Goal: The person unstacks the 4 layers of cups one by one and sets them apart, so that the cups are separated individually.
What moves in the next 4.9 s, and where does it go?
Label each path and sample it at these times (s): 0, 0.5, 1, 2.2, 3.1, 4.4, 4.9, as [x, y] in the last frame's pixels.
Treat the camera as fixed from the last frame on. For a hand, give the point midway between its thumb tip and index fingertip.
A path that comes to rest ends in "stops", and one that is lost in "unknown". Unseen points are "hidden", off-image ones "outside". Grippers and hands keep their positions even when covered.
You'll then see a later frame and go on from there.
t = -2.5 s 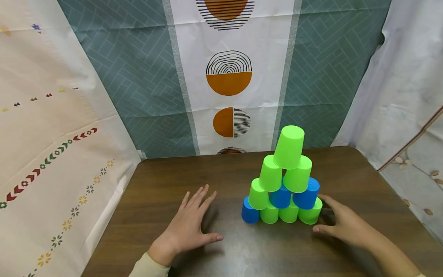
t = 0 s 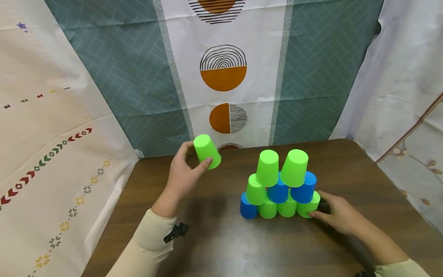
green plastic cup: [206, 151] [176, 176] [176, 179] stops
green plastic cup: [267, 168] [267, 168] [267, 168] [267, 168] [267, 168] [236, 162] [192, 171]
left hand: [204, 152] [173, 176] [171, 179] [179, 167] [259, 165] [233, 159] [189, 169]

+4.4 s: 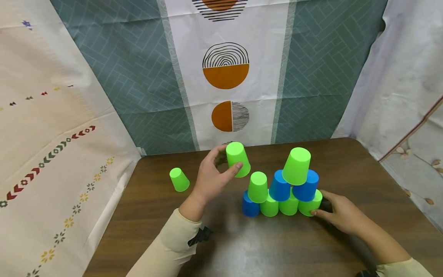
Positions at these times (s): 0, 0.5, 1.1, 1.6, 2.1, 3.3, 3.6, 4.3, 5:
green plastic cup: [238, 159] [195, 168] [172, 190] stops
left hand: [235, 156] [192, 167] [167, 187] [165, 192] [167, 192] [206, 161] [222, 158] [275, 159] [297, 163]

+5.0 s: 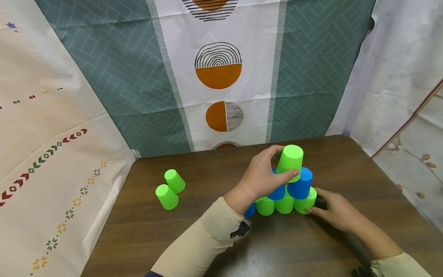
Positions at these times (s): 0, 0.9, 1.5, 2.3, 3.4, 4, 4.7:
green plastic cup: [289, 162] [228, 158] [200, 172] [196, 177] [194, 175] stops
green plastic cup: [252, 187] [252, 187] [252, 187] [252, 187] [252, 187] [252, 187] [241, 181]
left hand: [291, 162] [226, 158] [198, 170] [193, 176] [216, 165] [252, 182] [239, 178]

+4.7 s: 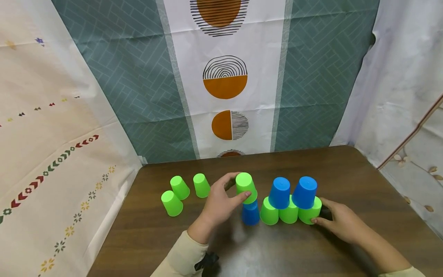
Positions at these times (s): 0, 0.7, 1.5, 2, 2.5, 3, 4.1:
green plastic cup: [246, 187] [201, 191] [198, 199] stops
left hand: [244, 184] [198, 188] [195, 196] [196, 197] [193, 190] [217, 179] [281, 183]

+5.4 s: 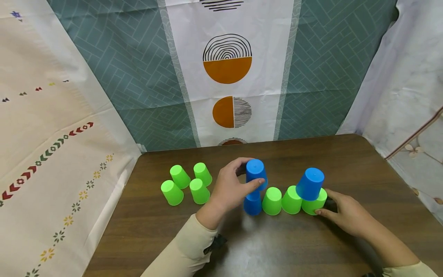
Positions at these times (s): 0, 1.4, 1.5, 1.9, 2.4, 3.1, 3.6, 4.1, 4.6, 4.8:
blue plastic cup: [256, 175] [172, 199] [170, 202] [166, 210] [165, 210] [166, 211] [169, 215] stops
left hand: [258, 171] [170, 194] [168, 198] [165, 206] [163, 208] [163, 207] [175, 184] [237, 177] [285, 175] [300, 176]

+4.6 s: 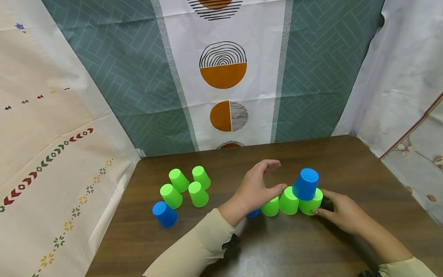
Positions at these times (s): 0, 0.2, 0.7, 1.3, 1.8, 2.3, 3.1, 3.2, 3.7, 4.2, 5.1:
blue plastic cup: [306, 185] [306, 185] [306, 183] [302, 178] [279, 171] [236, 175] [193, 206] [192, 208] [191, 212] [191, 211] [188, 209]
left hand: [281, 175] [296, 176] [308, 182] [304, 177] [280, 170] [237, 173] [193, 204] [192, 207] [190, 211] [190, 210] [188, 202]

